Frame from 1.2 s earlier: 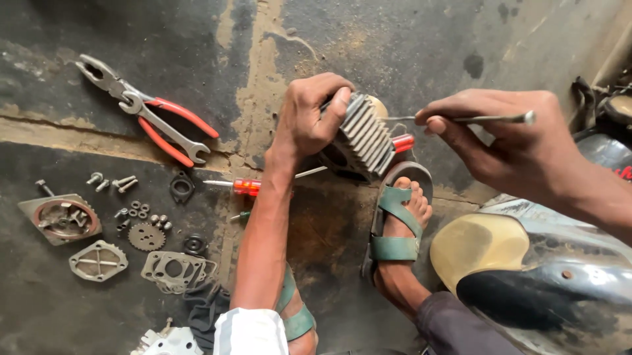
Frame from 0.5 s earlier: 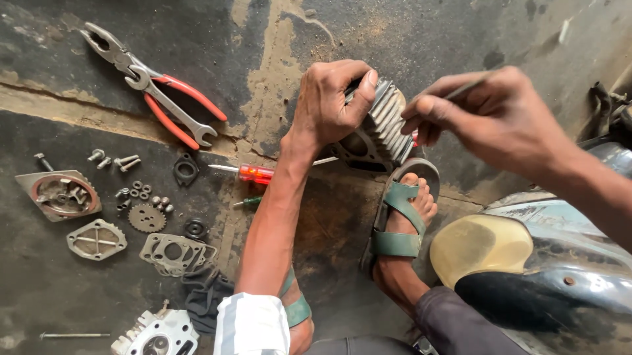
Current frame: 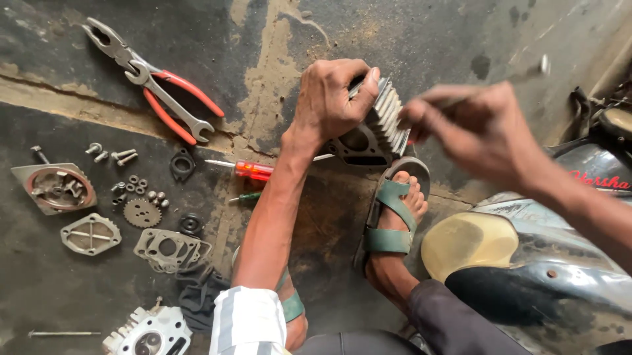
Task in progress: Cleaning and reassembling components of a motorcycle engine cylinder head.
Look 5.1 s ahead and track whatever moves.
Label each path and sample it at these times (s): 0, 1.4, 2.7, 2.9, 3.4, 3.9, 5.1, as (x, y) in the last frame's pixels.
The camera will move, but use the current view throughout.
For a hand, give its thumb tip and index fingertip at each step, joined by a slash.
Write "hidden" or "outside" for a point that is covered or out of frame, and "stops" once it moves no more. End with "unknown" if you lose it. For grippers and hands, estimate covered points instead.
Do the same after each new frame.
finned metal engine cylinder block: (369, 123) (361, 129) (361, 130) (361, 129) (359, 131) (367, 131) (397, 98)
long thin metal rod with head: (474, 94) (473, 95) (472, 111) (469, 103) (461, 100) (462, 81) (449, 142)
left hand: (374, 71)/(362, 82) (386, 84)/(359, 95) (382, 79)/(356, 91) (382, 79)/(356, 93) (379, 76)/(353, 90) (391, 84)/(357, 97) (342, 62)/(375, 86)
right hand: (416, 105)/(410, 121) (426, 104)/(413, 110) (419, 123)/(407, 123) (416, 110)/(406, 112) (415, 103)/(405, 108) (426, 92)/(418, 96) (452, 75)/(453, 96)

